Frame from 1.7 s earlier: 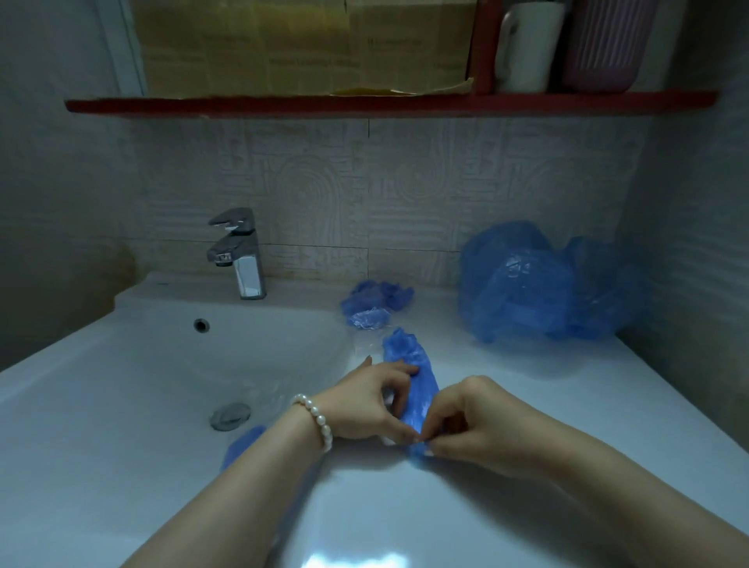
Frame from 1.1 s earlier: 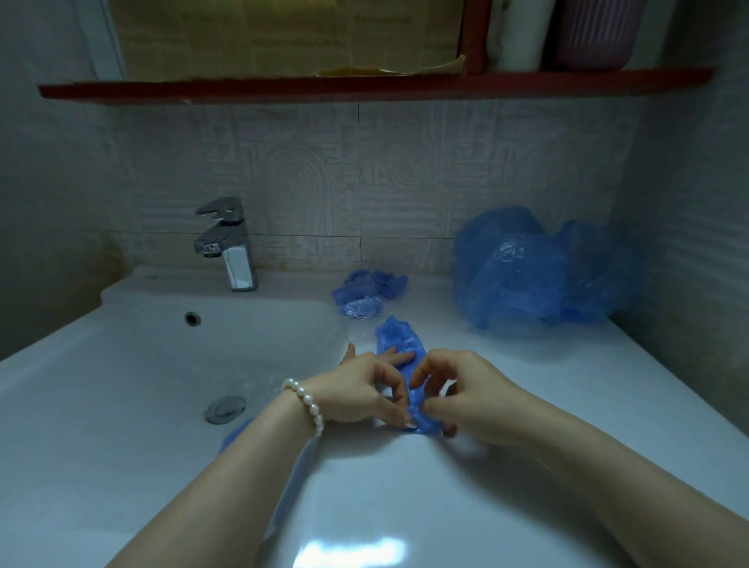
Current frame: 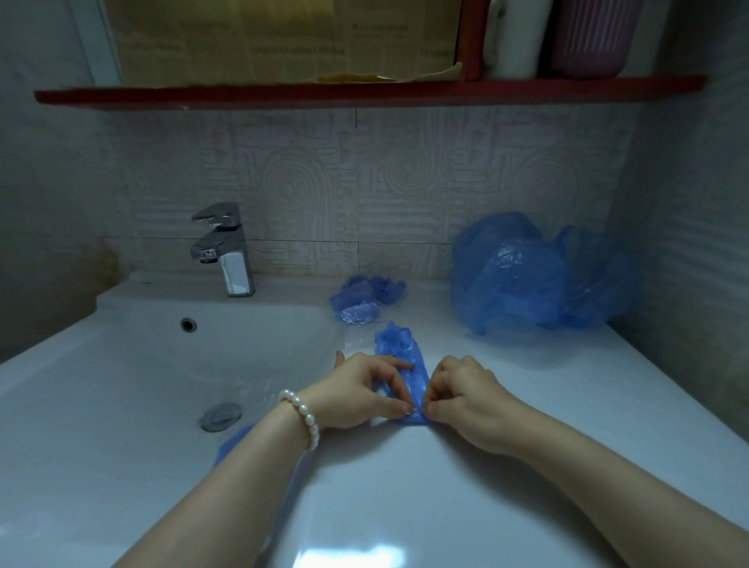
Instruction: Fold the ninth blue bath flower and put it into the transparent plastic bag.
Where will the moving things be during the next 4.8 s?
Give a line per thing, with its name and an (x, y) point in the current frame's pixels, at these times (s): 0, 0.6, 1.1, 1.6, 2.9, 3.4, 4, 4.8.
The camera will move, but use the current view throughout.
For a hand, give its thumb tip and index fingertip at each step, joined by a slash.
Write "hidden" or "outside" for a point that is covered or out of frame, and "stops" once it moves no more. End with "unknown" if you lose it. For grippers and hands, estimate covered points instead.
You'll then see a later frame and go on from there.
blue plastic shower cap: (406, 371) (405, 363) (407, 367) (409, 368) (414, 370) (418, 376) (421, 374) (418, 380)
left hand: (416, 417)/(414, 410) (423, 417)/(412, 407) (420, 415)/(409, 413) (403, 405)/(401, 411) (404, 399)/(401, 404) (413, 410)/(408, 384) (412, 395)/(412, 388) (415, 394)/(411, 389)
right hand: (420, 397)/(424, 409) (409, 399)/(415, 407) (412, 416)/(411, 404) (404, 410)/(416, 400) (410, 396)/(416, 389) (425, 376)/(424, 387) (422, 385)/(425, 386) (427, 372)/(422, 380)

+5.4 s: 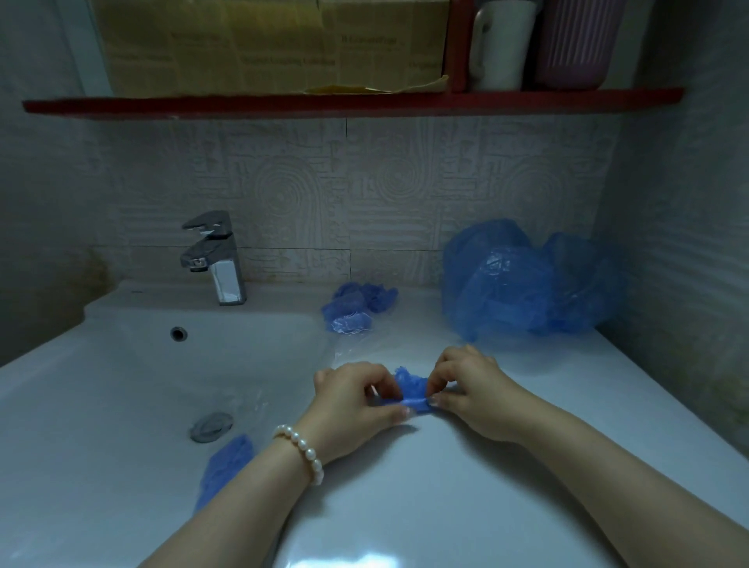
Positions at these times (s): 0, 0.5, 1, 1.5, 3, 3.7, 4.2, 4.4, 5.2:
blue plastic shower cap: (411, 391) (411, 406) (427, 407) (372, 337) (418, 333) (385, 358) (401, 347) (403, 346) (377, 352)
clear zip bag with blue caps: (349, 320) (349, 320) (349, 320) (349, 320) (348, 324) (352, 333) (355, 334) (358, 333) (372, 353)
left hand: (415, 405)/(400, 400) (409, 391)/(401, 401) (424, 411)/(427, 404) (367, 350)/(382, 357) (359, 353)/(349, 350) (361, 352)/(361, 353) (377, 361)/(381, 362) (382, 358)/(382, 366) (387, 357)/(385, 327)
right hand: (420, 391)/(419, 395) (415, 408)/(422, 404) (417, 386)/(429, 402) (339, 343)/(365, 343) (422, 321)/(426, 330) (383, 339)/(388, 345) (402, 331)/(405, 345) (413, 324)/(412, 341) (378, 332)/(400, 359)

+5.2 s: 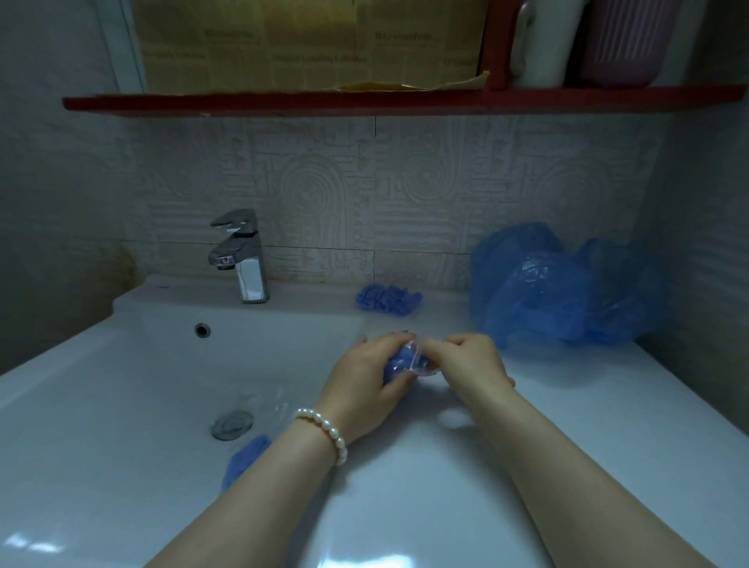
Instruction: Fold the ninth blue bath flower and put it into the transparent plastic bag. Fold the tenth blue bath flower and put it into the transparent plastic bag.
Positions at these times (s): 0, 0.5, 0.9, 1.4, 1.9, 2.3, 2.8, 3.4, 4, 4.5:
blue plastic shower cap: (406, 358) (414, 320) (423, 356) (421, 370) (429, 375) (433, 385) (447, 409) (433, 397) (385, 374) (398, 383)
clear zip bag with blue caps: (400, 360) (410, 367) (421, 401) (423, 408) (433, 413) (437, 426) (447, 459) (430, 439) (384, 408) (392, 426)
left hand: (417, 364)/(414, 333) (402, 326)/(414, 320) (440, 366)/(441, 351) (396, 333)/(404, 333) (402, 334)/(408, 339) (404, 342)/(409, 346) (422, 362)/(417, 365) (396, 346)/(400, 349) (352, 334)/(359, 334) (372, 343)/(382, 347)
right hand: (408, 338)/(430, 367) (441, 296)/(433, 314) (432, 321)/(437, 336) (449, 325)/(446, 326) (442, 336)/(446, 343) (447, 336)/(447, 351) (426, 362)/(428, 373) (426, 357)/(434, 368) (466, 327)/(463, 336) (430, 352)/(440, 364)

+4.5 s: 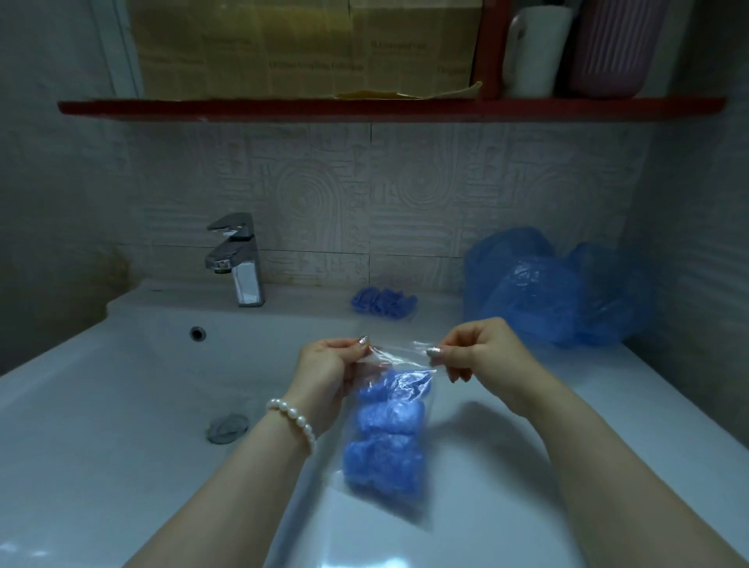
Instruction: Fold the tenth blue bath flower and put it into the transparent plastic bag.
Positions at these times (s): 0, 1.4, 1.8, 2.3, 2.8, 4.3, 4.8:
clear zip bag with blue caps: (389, 427) (472, 327) stops
blue plastic shower cap: (530, 301) (523, 301) (413, 370) (408, 372) (409, 356) (407, 330) (452, 273)
left hand: (369, 346)/(378, 350) (401, 370)/(400, 344) (384, 314)/(386, 323) (392, 356)/(376, 318) (375, 321)/(353, 302) (334, 343)/(334, 339) (337, 210)/(337, 206)
right hand: (425, 354)/(435, 366) (483, 319)/(497, 284) (444, 334)/(443, 377) (402, 319)/(421, 329) (430, 335)/(435, 291) (483, 332)/(499, 322) (527, 188)/(560, 184)

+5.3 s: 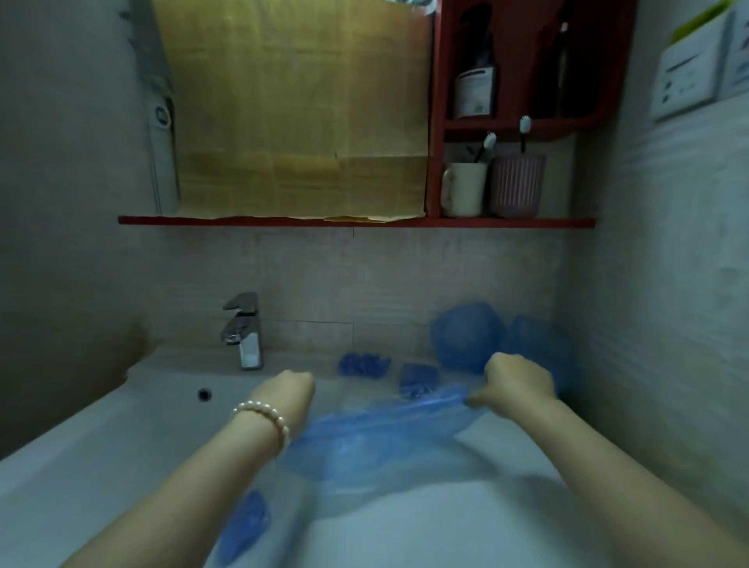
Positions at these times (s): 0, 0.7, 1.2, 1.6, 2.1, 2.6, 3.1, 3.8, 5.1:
blue plastic shower cap: (380, 433) (392, 439) (390, 503) (383, 487) (385, 485) (394, 489) (393, 486) (402, 508) (398, 464)
left hand: (296, 388)/(298, 388) (348, 538)/(340, 520) (442, 447)/(438, 452) (464, 540)/(440, 438) (484, 551)/(418, 437) (413, 449)/(422, 438) (414, 528)/(388, 444) (419, 459)/(414, 429) (394, 491)/(386, 469)
right hand: (474, 392)/(494, 390) (446, 445)/(458, 448) (441, 455)/(446, 456) (439, 447)/(436, 449) (443, 427)/(439, 397) (432, 432)/(431, 405) (418, 438)/(419, 412) (435, 439)/(430, 415) (435, 472)/(430, 478)

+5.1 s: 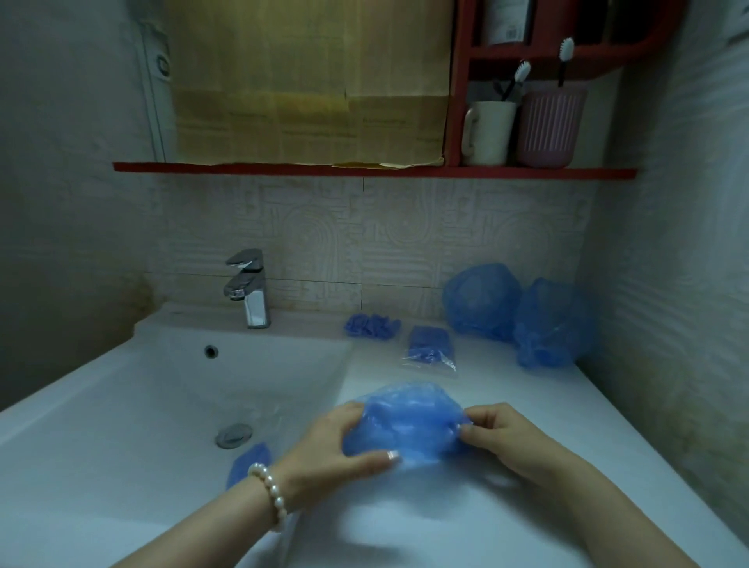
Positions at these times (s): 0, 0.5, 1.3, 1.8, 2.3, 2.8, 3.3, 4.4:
blue plastic shower cap: (406, 425) (395, 426) (401, 359) (404, 433) (401, 434) (401, 437) (409, 440) (407, 449)
left hand: (401, 451)/(393, 430) (349, 392)/(347, 408) (383, 350)/(385, 353) (398, 448)/(387, 461) (375, 431)/(344, 449) (405, 424)/(390, 401) (372, 431)/(402, 425) (417, 466)/(413, 427)
right hand: (444, 435)/(439, 440) (457, 399)/(450, 394) (462, 369)/(464, 339) (441, 449)/(445, 455) (430, 406)/(441, 423) (435, 430)/(414, 391) (448, 423)/(428, 429) (414, 398)/(393, 395)

